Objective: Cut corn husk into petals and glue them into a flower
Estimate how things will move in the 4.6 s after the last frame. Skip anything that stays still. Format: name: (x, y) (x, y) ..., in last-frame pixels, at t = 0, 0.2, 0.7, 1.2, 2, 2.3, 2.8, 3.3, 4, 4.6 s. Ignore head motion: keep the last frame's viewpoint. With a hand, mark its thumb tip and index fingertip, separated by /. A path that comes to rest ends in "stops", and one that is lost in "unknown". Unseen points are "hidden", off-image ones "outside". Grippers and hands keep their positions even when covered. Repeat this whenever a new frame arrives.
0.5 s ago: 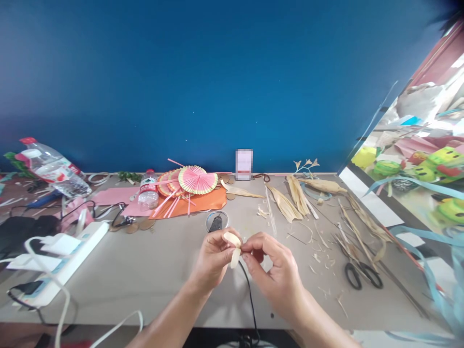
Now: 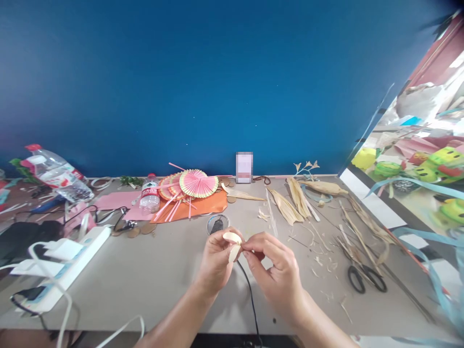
corn husk flower: (234, 245) (235, 243) (234, 241) (188, 217) (221, 209) (234, 221) (229, 224) (228, 224) (227, 228) (227, 229)
black hot glue gun: (218, 227) (218, 227) (218, 227) (218, 227) (272, 220) (252, 238) (245, 236) (240, 239) (238, 244) (237, 245)
left hand: (244, 246)/(237, 250) (242, 247)/(236, 247) (239, 246)/(232, 247) (190, 224)/(186, 229) (221, 213)/(222, 213) (233, 225)/(235, 228) (231, 226)/(231, 228) (231, 226)/(231, 226) (227, 233)/(228, 234) (227, 232)/(228, 234)
right hand: (250, 254)/(241, 252) (250, 254)/(240, 252) (250, 257)/(236, 249) (242, 238)/(238, 223) (265, 229)/(264, 228) (253, 248)/(251, 254) (247, 244)/(249, 252) (241, 251)/(250, 255) (240, 257)/(250, 264) (239, 258)/(248, 264)

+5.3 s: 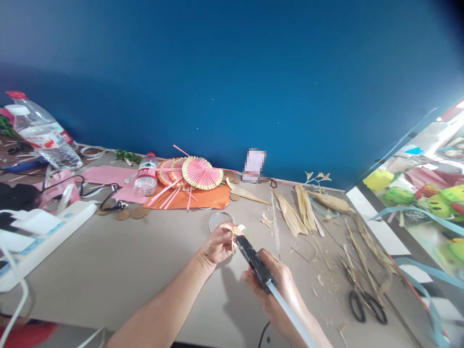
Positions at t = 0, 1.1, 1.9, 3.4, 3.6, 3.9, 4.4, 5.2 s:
corn husk flower: (234, 230) (234, 230) (234, 231) (235, 231) (235, 231) (235, 231) (213, 214) (229, 222)
black hot glue gun: (253, 260) (254, 259) (255, 259) (255, 258) (255, 260) (256, 259) (266, 246) (236, 242)
left hand: (231, 234)/(232, 234) (232, 234)/(231, 235) (232, 234)/(231, 233) (234, 234)/(233, 234) (234, 234)/(234, 234) (234, 234)/(233, 233) (213, 220)/(212, 219) (227, 225)/(228, 220)
right hand: (244, 270)/(254, 278) (245, 269)/(259, 280) (246, 266)/(259, 278) (246, 267)/(257, 277) (247, 267)/(256, 276) (248, 266)/(258, 276) (255, 258)/(259, 254) (243, 232)/(240, 226)

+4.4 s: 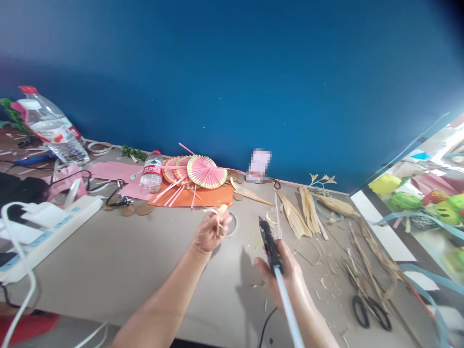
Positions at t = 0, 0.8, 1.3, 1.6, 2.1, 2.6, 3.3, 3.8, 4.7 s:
corn husk flower: (218, 213) (234, 221) (243, 228) (244, 230) (240, 230) (240, 226) (243, 224) (247, 223) (246, 223)
black hot glue gun: (270, 246) (241, 242) stops
corn husk petal: hidden hidden hidden hidden (271, 221) (273, 211) (255, 219) (254, 220) (251, 219)
left hand: (218, 219)/(217, 218) (233, 225)/(234, 220) (243, 232)/(240, 228) (246, 234)/(243, 232) (242, 234)/(238, 233) (242, 231)/(238, 228) (246, 228)/(243, 227) stops
right hand: (260, 258)/(263, 255) (248, 231)/(245, 226) (250, 239)/(243, 238) (251, 241)/(244, 240) (276, 223)/(273, 221) (274, 213)/(271, 215) (257, 225)/(253, 227) (256, 227)/(251, 227) (256, 235)/(246, 227)

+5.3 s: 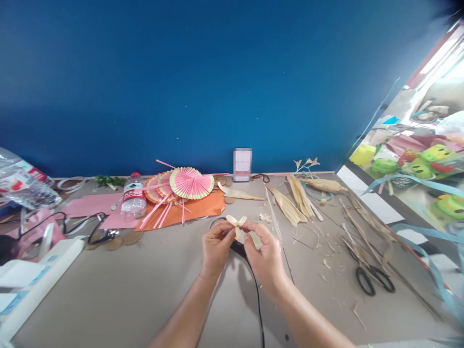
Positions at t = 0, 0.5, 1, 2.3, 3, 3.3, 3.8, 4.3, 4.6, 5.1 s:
corn husk flower: (237, 225) (237, 226) (235, 223) (236, 223) (240, 226) (239, 226) (239, 226) (247, 224) stops
left hand: (237, 229)/(236, 229) (236, 230)/(237, 232) (236, 228)/(236, 228) (237, 227)/(235, 225) (241, 229)/(238, 229) (241, 230)/(239, 231) (239, 231)/(240, 230) (245, 235)/(249, 227) (244, 233)/(250, 229) (245, 233)/(247, 234)
right hand: (249, 237)/(239, 227) (249, 237)/(239, 231) (248, 235)/(239, 226) (246, 234)/(236, 229) (243, 230)/(239, 231) (244, 232)/(240, 232) (242, 232)/(240, 232) (249, 227)/(246, 229) stops

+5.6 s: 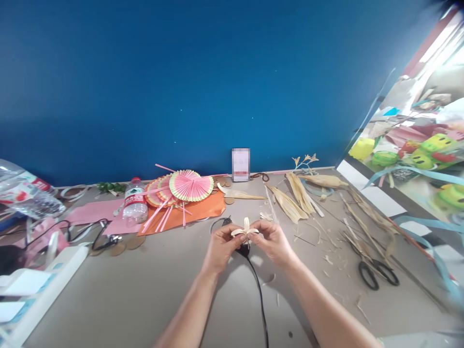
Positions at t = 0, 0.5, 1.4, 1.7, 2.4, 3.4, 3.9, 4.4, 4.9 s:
corn husk flower: (246, 230) (245, 230) (246, 232) (244, 229) (238, 224) (238, 226) (236, 225) (232, 221) (228, 218)
left hand: (247, 235)/(245, 236) (247, 233)/(246, 236) (247, 234)/(247, 237) (247, 233)/(241, 250) (238, 228)/(241, 232) (239, 229)/(242, 231) (237, 230)/(239, 231) (233, 225)/(237, 228) (230, 224)/(233, 223)
right hand: (248, 233)/(248, 236) (249, 232)/(249, 234) (248, 235)/(250, 236) (247, 232)/(250, 233) (247, 231)/(244, 232) (245, 231)/(243, 235) (242, 231)/(240, 234) (252, 228)/(250, 229) (276, 223)/(271, 219)

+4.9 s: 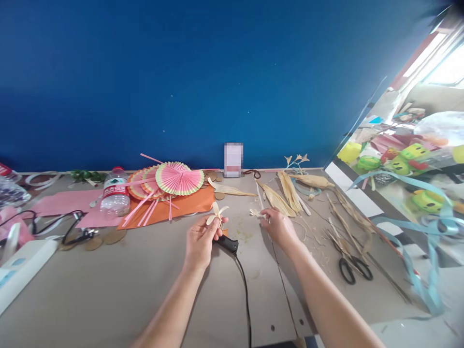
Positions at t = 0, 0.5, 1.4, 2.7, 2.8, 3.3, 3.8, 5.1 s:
corn husk flower: (217, 214) (224, 217) (222, 216) (228, 220) (229, 220) (231, 222) (231, 222) (236, 242)
corn husk petal: (256, 214) (252, 214) (233, 221) (234, 229) (234, 231) (233, 233) (234, 232) (243, 249)
left hand: (219, 219)/(222, 219) (226, 221)/(230, 221) (224, 220)/(226, 224) (230, 224)/(233, 227) (230, 224)/(233, 227) (229, 225)/(233, 225) (231, 226)/(235, 226) (238, 242)/(241, 246)
right hand: (265, 220)/(260, 216) (252, 215)/(252, 218) (232, 227)/(229, 219) (234, 225)/(233, 226) (234, 224)/(234, 226) (235, 226)/(235, 228) (235, 228)/(236, 231) (239, 244)/(245, 248)

